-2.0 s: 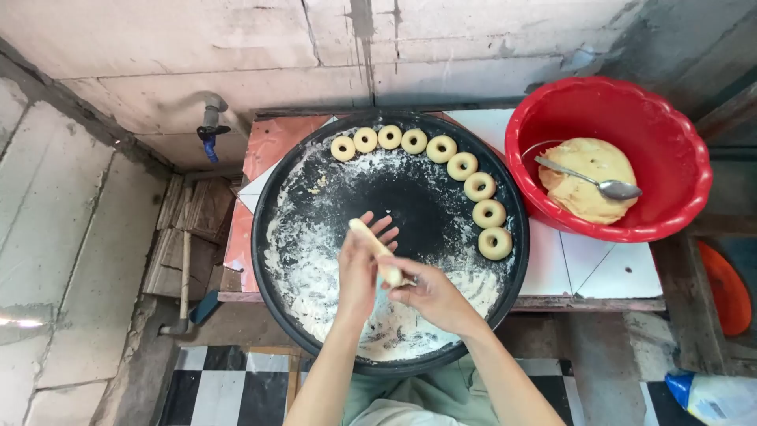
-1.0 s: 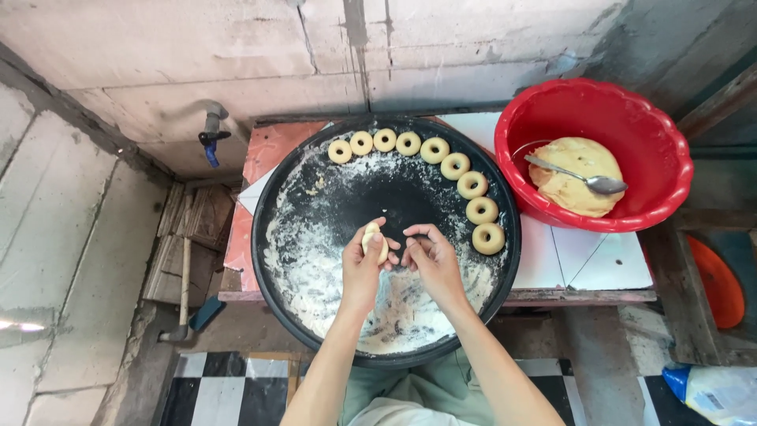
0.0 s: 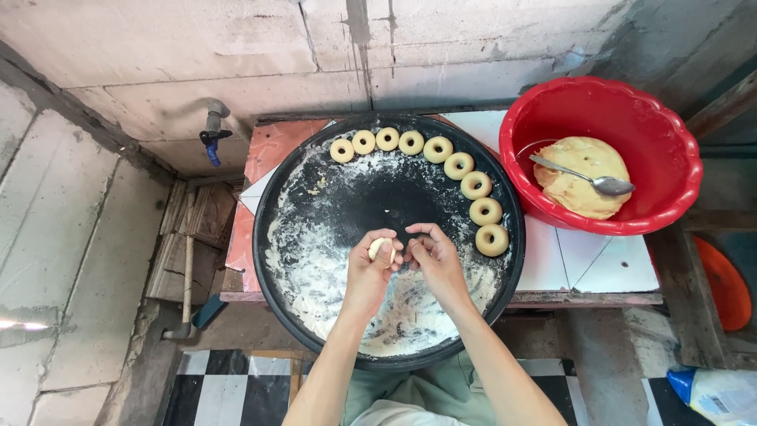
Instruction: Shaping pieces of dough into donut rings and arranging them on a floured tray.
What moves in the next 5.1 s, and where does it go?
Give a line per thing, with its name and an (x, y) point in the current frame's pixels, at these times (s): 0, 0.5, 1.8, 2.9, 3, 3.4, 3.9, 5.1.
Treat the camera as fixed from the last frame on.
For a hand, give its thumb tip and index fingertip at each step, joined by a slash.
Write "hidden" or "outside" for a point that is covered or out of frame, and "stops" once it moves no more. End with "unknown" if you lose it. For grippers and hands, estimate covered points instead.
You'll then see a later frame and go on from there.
small piece of pale dough: (381, 250) (401, 264) (402, 292) (420, 289) (405, 293) (422, 265) (378, 202) (383, 201)
left hand: (389, 242)/(394, 234) (410, 258)/(406, 215) (386, 290)/(392, 218) (416, 331)/(411, 244) (386, 289)/(401, 225) (428, 275)/(417, 218) (373, 193)/(374, 183) (386, 201)/(387, 185)
right hand: (413, 243)/(407, 232) (415, 229)/(405, 207) (409, 238)/(426, 193) (438, 224)/(439, 187) (419, 267)/(422, 219) (444, 211)/(438, 179) (410, 169)/(396, 163) (389, 205)/(384, 218)

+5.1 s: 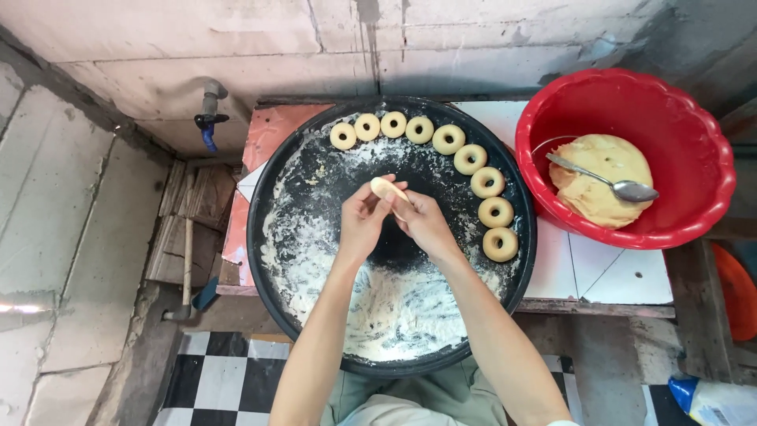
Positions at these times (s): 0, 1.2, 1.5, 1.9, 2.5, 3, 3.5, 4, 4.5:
small piece of pale dough: (389, 194) (384, 202) (395, 207) (404, 208) (377, 214) (387, 220) (403, 222) hidden hidden
left hand: (393, 195)/(394, 177) (385, 199)/(374, 176) (410, 212)/(394, 182) (410, 221)/(416, 195) (374, 197)/(384, 217) (373, 193)/(396, 221) (363, 190)/(375, 168) (409, 219)/(409, 174) (387, 207)/(386, 142)
right hand: (395, 198)/(390, 212) (400, 209)/(404, 189) (406, 215)/(406, 197) (411, 201)/(404, 179) (417, 220)/(412, 222) (420, 222)/(421, 201) (420, 230)/(402, 212) (391, 244)/(421, 187) (411, 237)/(423, 190)

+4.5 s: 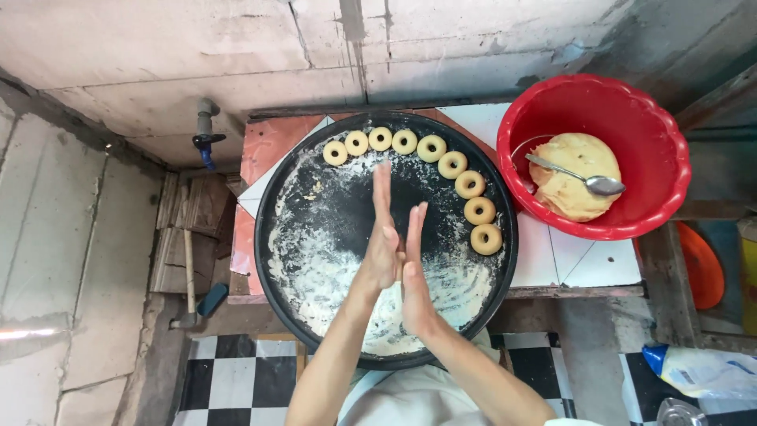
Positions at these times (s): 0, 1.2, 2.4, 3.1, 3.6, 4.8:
small piece of pale dough: hidden (383, 276) (419, 250) (403, 249) (382, 241) (384, 248)
left hand: (386, 234)/(379, 166) (362, 239)/(362, 187) (408, 259)/(401, 201) (412, 251)/(414, 219) (360, 234)/(406, 227) (382, 240)/(369, 199)
right hand: (409, 257)/(416, 207) (391, 313)/(386, 245) (439, 224)/(436, 182) (407, 225)/(436, 185) (407, 253)/(390, 232) (397, 269)/(399, 238)

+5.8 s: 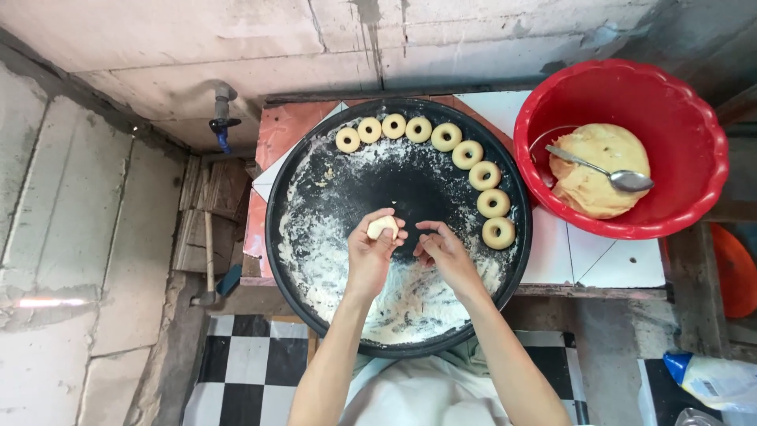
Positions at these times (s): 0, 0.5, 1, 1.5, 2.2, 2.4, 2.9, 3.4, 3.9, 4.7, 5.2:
small piece of pale dough: (382, 228) (386, 226) (408, 260) (407, 260) (404, 260) (407, 256) (412, 246) (432, 241) (394, 243) (380, 219) (387, 237)
left hand: (389, 229)/(390, 209) (393, 223)/(386, 188) (400, 269)/(403, 192) (376, 277)/(394, 183) (387, 277)/(389, 198) (383, 257)/(379, 181) (399, 269)/(408, 190) (415, 294)/(424, 210) (384, 227)/(392, 211) (348, 212)/(381, 191) (371, 214)/(393, 210)
right hand: (424, 237)/(417, 228) (439, 219)/(427, 205) (390, 279)/(393, 204) (380, 262)/(427, 190) (414, 220)/(423, 157) (423, 209)/(427, 159) (436, 203)/(429, 166) (464, 190)/(466, 150) (461, 181)/(471, 150) (438, 225)/(440, 206) (434, 230)/(432, 212)

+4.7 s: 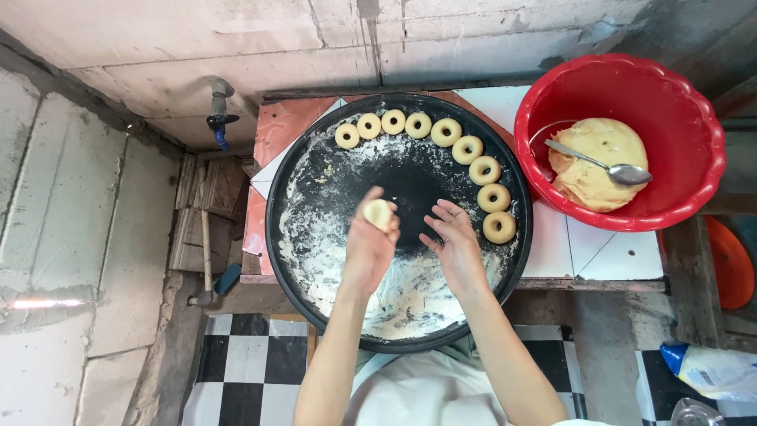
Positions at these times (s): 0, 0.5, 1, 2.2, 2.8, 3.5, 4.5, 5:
small piece of pale dough: (378, 214) (386, 232) (377, 244) (405, 197) (397, 200) (399, 200) (398, 200) (393, 207)
left hand: (347, 207)/(380, 187) (370, 209)/(392, 206) (382, 236)/(350, 190) (378, 233)/(377, 216) (375, 319)/(383, 286) (391, 222)/(392, 213) (374, 206)/(382, 198) (373, 205)/(379, 198)
right hand: (438, 220)/(439, 201) (433, 225)/(431, 207) (391, 264)/(383, 231) (405, 187)/(401, 182) (386, 318)/(389, 287) (406, 210)/(401, 198) (412, 212)/(404, 197) (401, 213)/(401, 206)

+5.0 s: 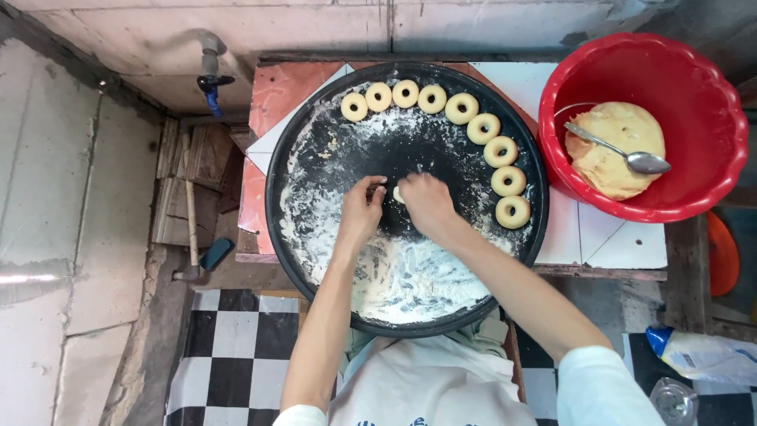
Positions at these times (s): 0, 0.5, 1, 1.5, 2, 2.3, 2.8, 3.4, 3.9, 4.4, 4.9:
small piece of pale dough: (401, 193) (409, 188) (422, 198) (421, 168) (398, 201) (402, 199) (402, 199) (405, 200) (408, 199) (420, 181) (409, 178)
left hand: (381, 191)/(387, 182) (380, 191)/(385, 180) (381, 192)/(388, 182) (380, 194)/(386, 184) (383, 193)/(386, 183) (390, 230)/(386, 209) (378, 300)/(390, 286) (401, 215)/(405, 213) (399, 195)/(418, 187) (389, 191)/(400, 181) (395, 192)/(402, 184)
right hand: (407, 198)/(408, 192) (407, 190)/(414, 153) (413, 209)/(414, 214) (417, 187)/(420, 170) (395, 194)/(399, 191) (449, 202)/(433, 184) (404, 301)/(391, 278) (431, 212)/(426, 205) (435, 189)/(424, 183) (437, 192)/(425, 180) (415, 174)/(418, 172)

